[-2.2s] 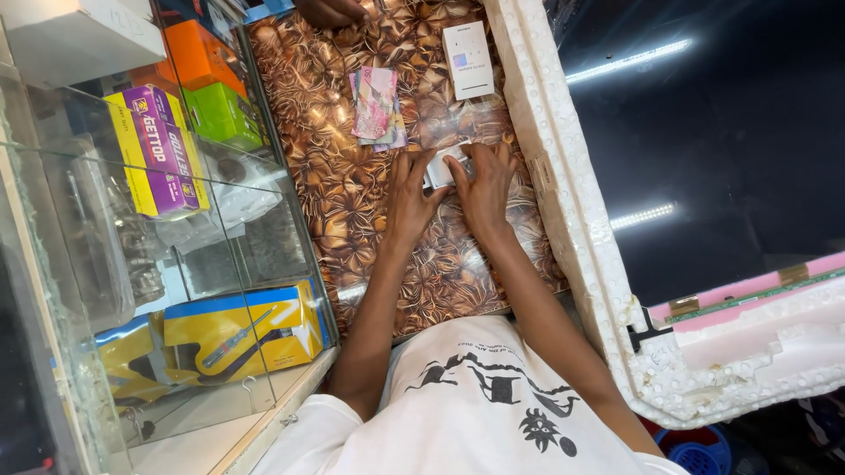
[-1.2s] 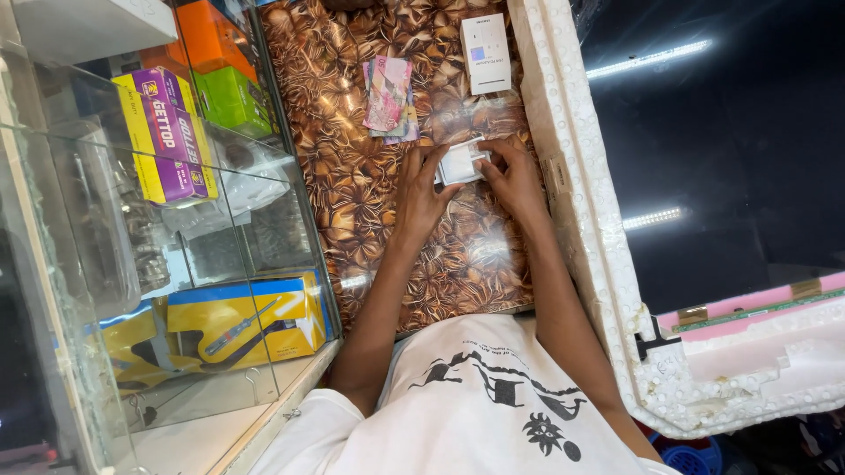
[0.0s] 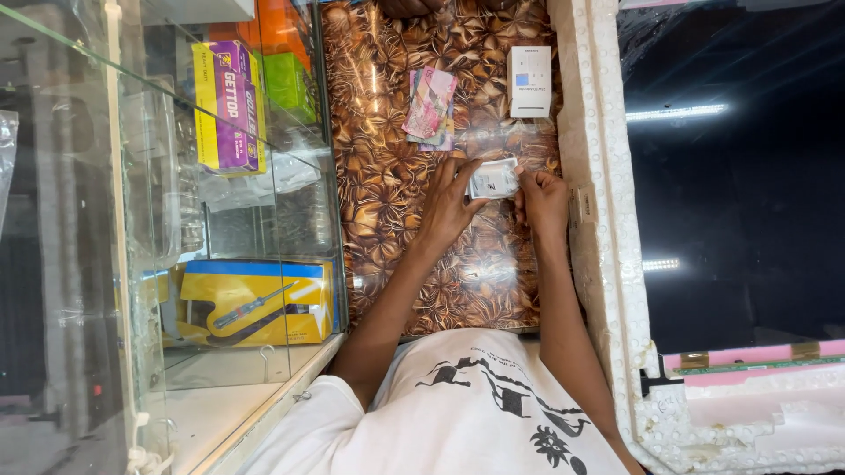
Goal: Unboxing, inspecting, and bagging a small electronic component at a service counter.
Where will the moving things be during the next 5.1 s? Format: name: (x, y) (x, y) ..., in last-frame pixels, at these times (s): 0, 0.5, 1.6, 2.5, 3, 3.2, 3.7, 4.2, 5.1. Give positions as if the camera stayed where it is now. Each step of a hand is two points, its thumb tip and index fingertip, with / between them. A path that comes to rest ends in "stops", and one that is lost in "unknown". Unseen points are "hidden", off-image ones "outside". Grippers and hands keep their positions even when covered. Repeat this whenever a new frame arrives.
white charger in clear wrap: (494, 179) (496, 179) (492, 181) (505, 176) (507, 175) (516, 181) (532, 178) (503, 177) (514, 169)
left hand: (485, 203)/(480, 163) (485, 204)/(482, 165) (484, 202)/(481, 163) (483, 200)/(483, 163) (492, 189)/(485, 165) (482, 187)/(489, 180) (441, 170)/(444, 159) (503, 183)/(496, 151) (470, 173)/(471, 158)
right hand: (520, 170)/(515, 192) (521, 171)/(528, 169) (505, 174)/(506, 170) (528, 179)/(530, 175) (537, 178)/(535, 176) (545, 176)/(541, 161) (560, 178)/(553, 165) (523, 187)/(524, 169) (504, 187)/(523, 151)

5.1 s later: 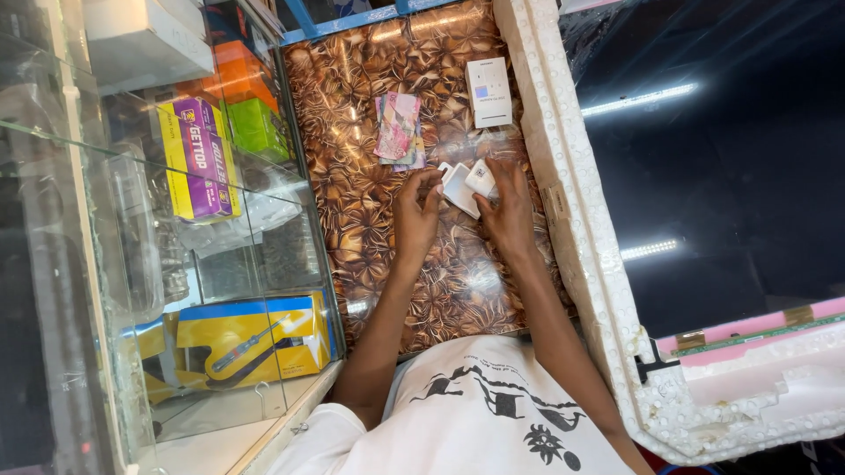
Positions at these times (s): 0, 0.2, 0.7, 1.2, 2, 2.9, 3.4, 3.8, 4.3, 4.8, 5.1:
white charger in clear wrap: (482, 178) (468, 185) (465, 190) (471, 192) (467, 193) (466, 191) (466, 191) (466, 192) (471, 187) (470, 180) (476, 178)
left hand: (441, 187)/(440, 172) (444, 193)/(442, 178) (441, 197)/(444, 177) (441, 200)/(449, 174) (441, 197)/(452, 174) (454, 205)/(446, 170) (452, 206)/(447, 171) (451, 205)/(448, 167) (465, 201)/(454, 167) (451, 195)/(451, 170) (479, 215)/(465, 170)
right hand: (476, 196)/(488, 160) (466, 205)/(472, 169) (460, 210)/(461, 182) (493, 194)/(490, 184) (479, 194)/(484, 189) (482, 193)/(484, 187) (480, 194)/(483, 189) (479, 195)/(481, 190) (488, 187)/(487, 184) (501, 179)/(503, 161) (492, 185)/(497, 167)

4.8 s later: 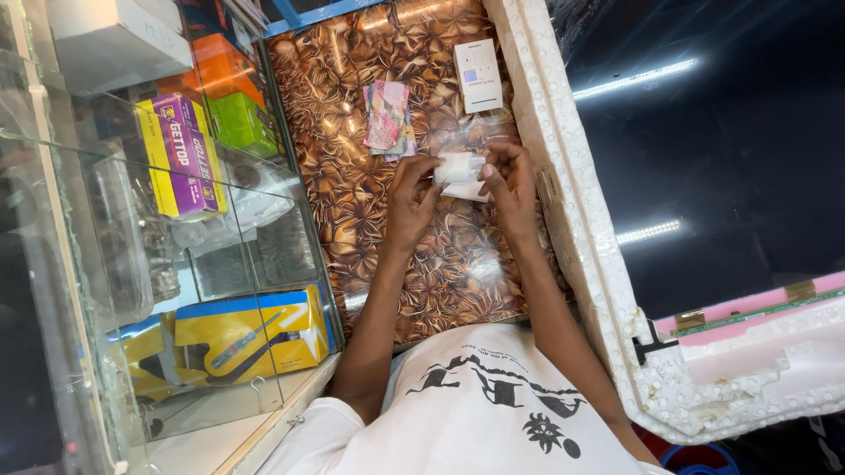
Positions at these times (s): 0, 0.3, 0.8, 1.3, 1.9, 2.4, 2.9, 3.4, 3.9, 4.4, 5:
white packaging tray with hang tab: (462, 186) (462, 186) (462, 186) (462, 186) (464, 182) (459, 178) (460, 174) (459, 172) (461, 173) (462, 173) (461, 158)
left hand: (441, 184)/(440, 158) (470, 203)/(453, 157) (445, 167)/(431, 151) (438, 159)/(454, 158) (453, 168)/(445, 162) (441, 170)/(447, 152) (442, 173)/(443, 151) stops
right hand: (489, 164)/(492, 147) (482, 172)/(487, 153) (492, 179)/(488, 155) (492, 177)/(487, 152) (478, 179)/(481, 159) (467, 180)/(473, 172) (481, 178)/(469, 173) (476, 175)/(472, 168) (475, 176)/(472, 168) (475, 176)/(473, 167) (499, 162)/(492, 159)

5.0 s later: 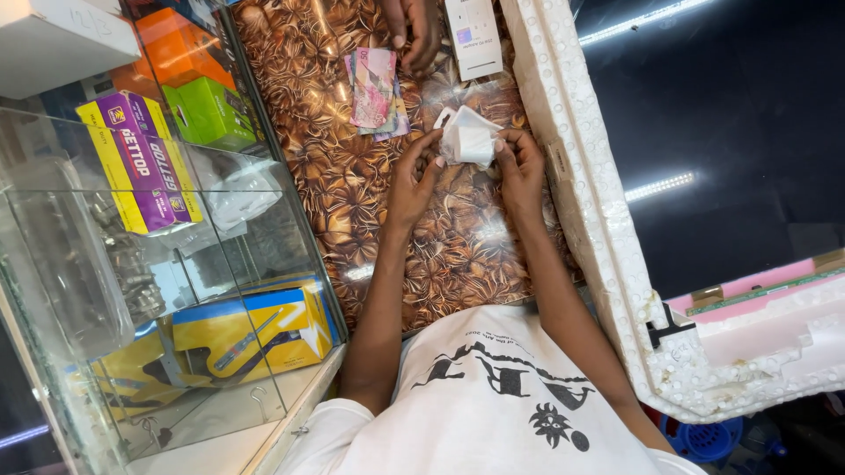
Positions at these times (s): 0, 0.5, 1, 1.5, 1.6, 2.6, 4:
white charger in clear wrap: (474, 145) (461, 170) (470, 171) (482, 146) (481, 142) (465, 148) (401, 175)
white packaging tray with hang tab: (463, 131) (463, 131) (463, 131) (463, 131) (463, 131) (457, 149) (395, 174)
left hand: (438, 160)/(439, 131) (456, 167)/(437, 147) (465, 191)/(446, 174) (459, 183)/(460, 155) (455, 179)/(458, 151) (437, 157)/(433, 134) (382, 189)/(391, 165)
right hand: (499, 140)/(492, 136) (487, 162)/(482, 160) (469, 182)/(486, 151) (468, 169)/(491, 110) (469, 164)/(488, 106) (474, 171)/(474, 137) (406, 191)/(403, 158)

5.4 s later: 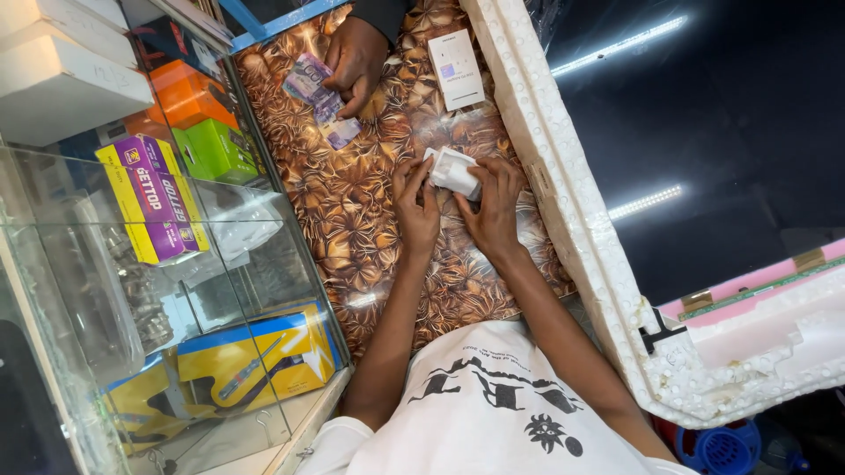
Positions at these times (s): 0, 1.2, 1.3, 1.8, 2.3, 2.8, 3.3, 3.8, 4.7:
white charger in clear wrap: (456, 172) (456, 176) (456, 176) (451, 173) (451, 170) (453, 177) (453, 180) (460, 210) (459, 208)
white packaging tray with hang tab: (450, 173) (447, 177) (447, 177) (443, 175) (442, 171) (443, 178) (442, 184) (447, 194) (447, 194)
left hand: (428, 180)/(429, 157) (428, 176)/(430, 162) (427, 176)/(430, 163) (426, 175)/(429, 162) (429, 176)/(426, 160) (426, 182)/(421, 159) (426, 184)/(428, 165) (465, 224)/(462, 190) (438, 210)/(443, 182)
right hand: (456, 192)/(469, 171) (476, 189)/(470, 185) (476, 192)/(471, 190) (464, 197)/(456, 194) (466, 195)/(458, 170) (459, 194)/(468, 147) (466, 201)/(466, 180) (478, 206)/(472, 184) (461, 229)/(476, 205)

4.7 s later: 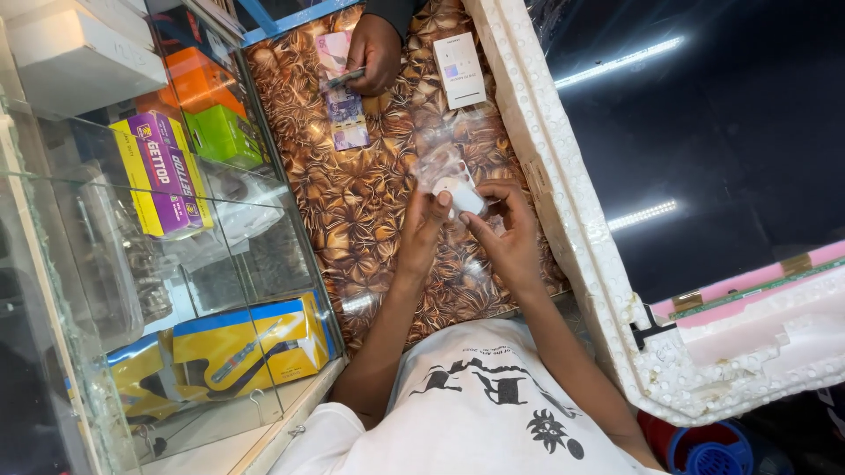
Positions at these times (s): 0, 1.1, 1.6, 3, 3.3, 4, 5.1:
white charger in clear wrap: (461, 197) (467, 217) (480, 224) (455, 184) (449, 186) (452, 185) (450, 179)
left hand: (440, 197)/(446, 173) (467, 222)/(456, 158) (477, 243)/(476, 204) (431, 186)/(425, 167) (433, 192)/(427, 165) (432, 193)/(430, 166) (445, 204)/(441, 159)
right hand: (462, 217)/(477, 194) (486, 206)/(511, 157) (508, 194)/(507, 198) (465, 173)/(475, 167) (456, 174)/(470, 167) (459, 195)/(467, 177) (467, 201)/(469, 183)

